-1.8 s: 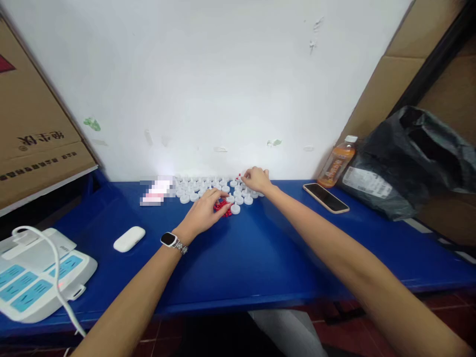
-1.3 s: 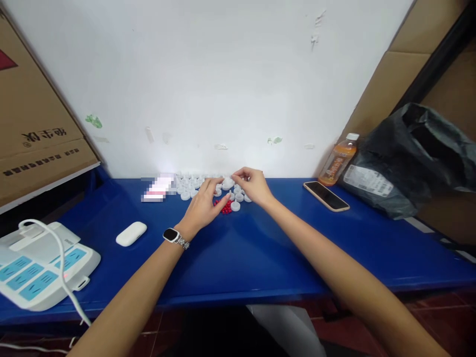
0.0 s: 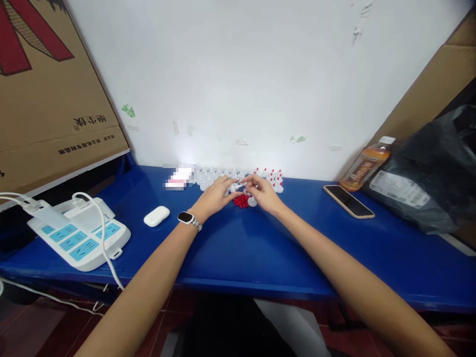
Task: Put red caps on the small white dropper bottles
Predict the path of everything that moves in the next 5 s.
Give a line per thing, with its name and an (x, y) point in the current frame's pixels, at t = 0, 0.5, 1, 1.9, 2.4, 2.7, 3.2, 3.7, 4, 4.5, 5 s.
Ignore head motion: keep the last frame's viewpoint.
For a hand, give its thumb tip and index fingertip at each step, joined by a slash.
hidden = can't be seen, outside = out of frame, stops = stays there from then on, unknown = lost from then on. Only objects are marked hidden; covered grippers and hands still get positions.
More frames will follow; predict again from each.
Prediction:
white dropper nozzle: hidden hidden hidden (260, 175) (250, 176) (251, 186) (249, 195) (252, 187) (228, 176) (232, 184) (248, 181)
left hand: (241, 194)/(241, 183) (242, 192)/(239, 178) (236, 190)/(234, 178) (251, 181)/(251, 181) (250, 184)/(247, 163) (256, 193)/(256, 183) (255, 199)/(251, 199) (255, 195)/(259, 184) (236, 182)/(237, 173) (237, 190)/(234, 179) (230, 191)/(227, 187)
right hand: (245, 187)/(239, 184) (238, 180)/(240, 182) (242, 180)/(239, 181) (257, 175)/(261, 172) (255, 171)/(255, 177) (255, 182)/(253, 189) (253, 186)/(257, 199) (256, 183)/(262, 195) (262, 176)/(261, 189) (237, 182)/(238, 185) (250, 176)/(248, 177)

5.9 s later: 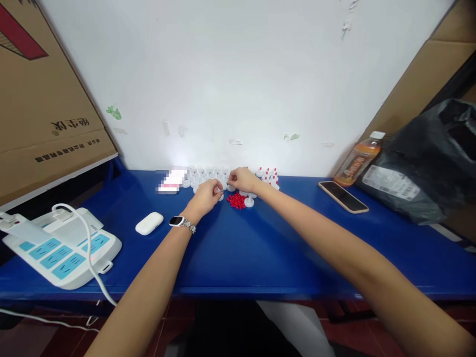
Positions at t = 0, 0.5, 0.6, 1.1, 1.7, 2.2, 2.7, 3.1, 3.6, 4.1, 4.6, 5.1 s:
white dropper nozzle: (249, 174) (249, 174) (249, 174) (248, 172) (241, 188) (245, 190) (223, 186) (221, 187) (221, 189) (220, 190) hidden hidden
white dropper nozzle: hidden hidden hidden hidden hidden hidden hidden hidden hidden hidden (272, 185) (259, 182)
left hand: (222, 193)/(223, 191) (230, 188)/(229, 187) (231, 188)/(231, 187) (233, 190)/(231, 190) (243, 193)/(241, 185) (247, 196)/(248, 186) (231, 189)/(230, 179) (231, 194)/(228, 179) (219, 192)/(216, 187) (220, 192)/(218, 189) (245, 188)/(244, 190) (260, 192)/(259, 178)
right hand: (231, 184)/(230, 185) (255, 170)/(253, 172) (254, 170)/(252, 171) (248, 168)/(248, 167) (243, 183)/(242, 185) (245, 180)/(248, 194) (239, 192)/(240, 195) (228, 181)/(229, 184) (225, 184)/(224, 187) (221, 184)/(221, 185) (270, 186)/(269, 180) (265, 179)/(264, 182)

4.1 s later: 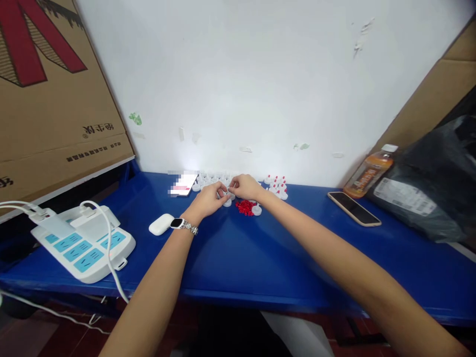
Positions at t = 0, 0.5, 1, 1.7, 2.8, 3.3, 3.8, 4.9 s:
white dropper nozzle: hidden (281, 192) (269, 189) (246, 191) (264, 192) (276, 190) hidden hidden
white dropper nozzle: hidden hidden hidden hidden hidden hidden (283, 187) (256, 195)
left hand: (230, 196)/(227, 194) (255, 194)/(253, 195) (270, 199)/(270, 185) (249, 197)/(252, 187) (257, 202)/(257, 191) (257, 201)/(257, 201) (274, 195)/(274, 193) (258, 201)/(259, 192)
right hand: (231, 189)/(231, 190) (279, 193)/(278, 187) (276, 186)/(274, 189) (249, 181)/(253, 196) (266, 189)/(267, 191) (278, 189)/(277, 190) (283, 186)/(283, 189) (262, 182)/(264, 201)

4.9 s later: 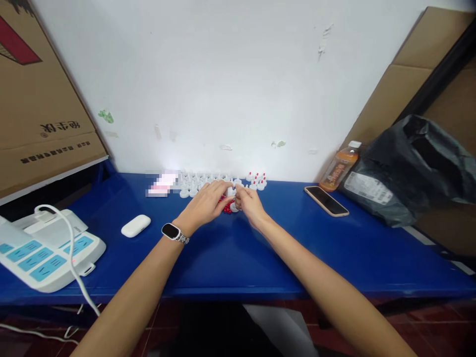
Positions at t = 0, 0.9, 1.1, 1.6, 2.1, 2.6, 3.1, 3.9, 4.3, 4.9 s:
white dropper nozzle: (231, 192) (223, 189) (233, 195) (251, 203) hidden hidden hidden hidden hidden hidden
white dropper nozzle: hidden hidden hidden hidden (258, 182) (243, 187) (236, 195) (218, 193) (218, 192) (244, 210)
left hand: (233, 198)/(235, 189) (225, 194)/(225, 186) (238, 201)/(237, 191) (240, 198)/(238, 200) (246, 190)/(245, 194) (245, 196)/(240, 178) (240, 201)/(240, 193) (222, 197)/(221, 190) (226, 196)/(225, 189) (234, 200)/(232, 200)
right hand: (237, 180)/(240, 198) (234, 185)/(231, 187) (236, 188)/(237, 191) (251, 202)/(251, 200) (255, 183)/(256, 180) (248, 179)/(250, 184) (241, 190)/(244, 200) (232, 193)/(237, 199) (220, 186)/(222, 188) (244, 206)/(243, 205)

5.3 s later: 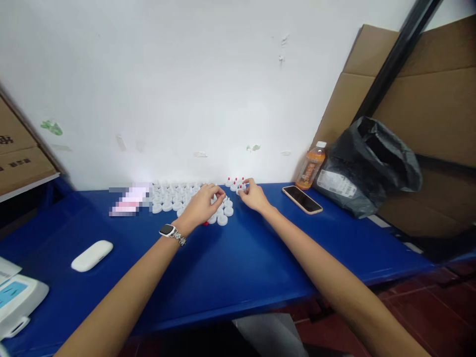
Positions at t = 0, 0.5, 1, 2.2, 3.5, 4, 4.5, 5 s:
white dropper nozzle: (241, 188) (227, 194) (211, 205) (204, 206) (234, 219) stops
white dropper nozzle: hidden hidden hidden hidden (228, 185) (202, 207) (182, 200) (199, 211)
left hand: (225, 196)/(225, 199) (222, 204)/(221, 192) (212, 213)/(216, 202) (207, 211)/(207, 200) (213, 198)/(216, 198) (206, 212)/(210, 202) (190, 203)/(192, 190) (204, 218)/(200, 204)
right hand: (240, 192)/(242, 183) (229, 191)/(231, 193) (213, 201)/(218, 210) (202, 200)/(205, 202) (230, 181)/(229, 184) (206, 202)/(211, 209) (228, 187)/(234, 203) (204, 205)/(206, 208)

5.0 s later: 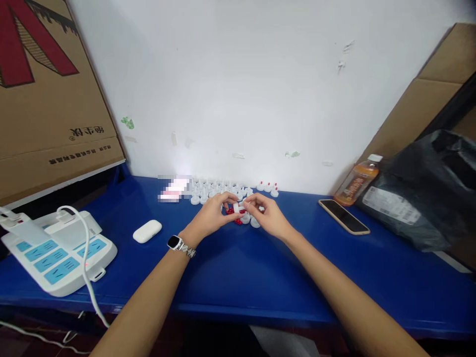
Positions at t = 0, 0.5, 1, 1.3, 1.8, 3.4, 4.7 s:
white dropper nozzle: (239, 207) (245, 218) hidden hidden hidden hidden hidden
white dropper nozzle: (261, 186) (261, 186) (263, 186) (258, 186) (252, 188) (241, 191) (247, 226)
left hand: (243, 215)/(239, 201) (241, 204)/(239, 207) (250, 194)/(249, 198) (245, 197)/(244, 202) (246, 198)/(244, 192) (243, 193)/(244, 188) (238, 199)/(234, 207)
right hand: (246, 203)/(245, 206) (251, 219)/(250, 222) (262, 185)/(264, 183) (260, 183)/(261, 183) (257, 183)/(257, 185) (263, 186)/(266, 204) (250, 224)/(245, 225)

